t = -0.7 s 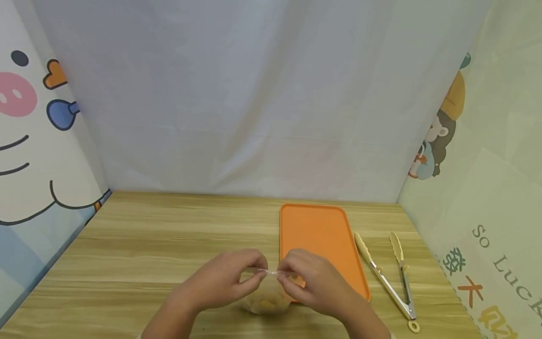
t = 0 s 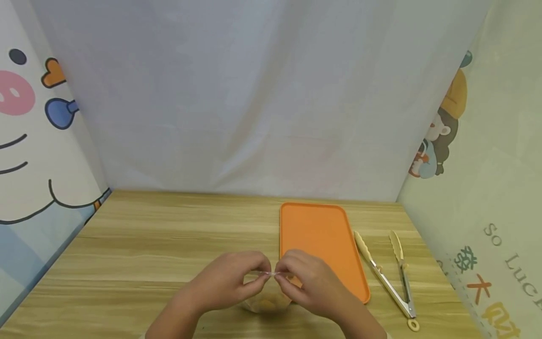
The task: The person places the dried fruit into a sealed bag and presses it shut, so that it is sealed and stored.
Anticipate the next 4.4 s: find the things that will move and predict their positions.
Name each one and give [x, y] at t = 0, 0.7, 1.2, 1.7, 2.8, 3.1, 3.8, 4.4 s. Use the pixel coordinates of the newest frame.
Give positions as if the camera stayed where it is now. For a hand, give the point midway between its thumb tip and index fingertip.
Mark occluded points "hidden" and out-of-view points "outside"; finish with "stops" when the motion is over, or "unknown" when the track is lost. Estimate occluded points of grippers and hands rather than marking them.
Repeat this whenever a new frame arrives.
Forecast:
clear zip bag of dried fruit: [268, 294] [268, 295] [269, 291] [269, 288] [270, 285] [269, 281] [266, 291] [260, 275]
left hand: [265, 270] [265, 271] [259, 266] [251, 262] [244, 259] [244, 257] [241, 257] [235, 236]
right hand: [273, 270] [273, 270] [280, 266] [289, 263] [295, 259] [296, 256] [294, 258] [278, 234]

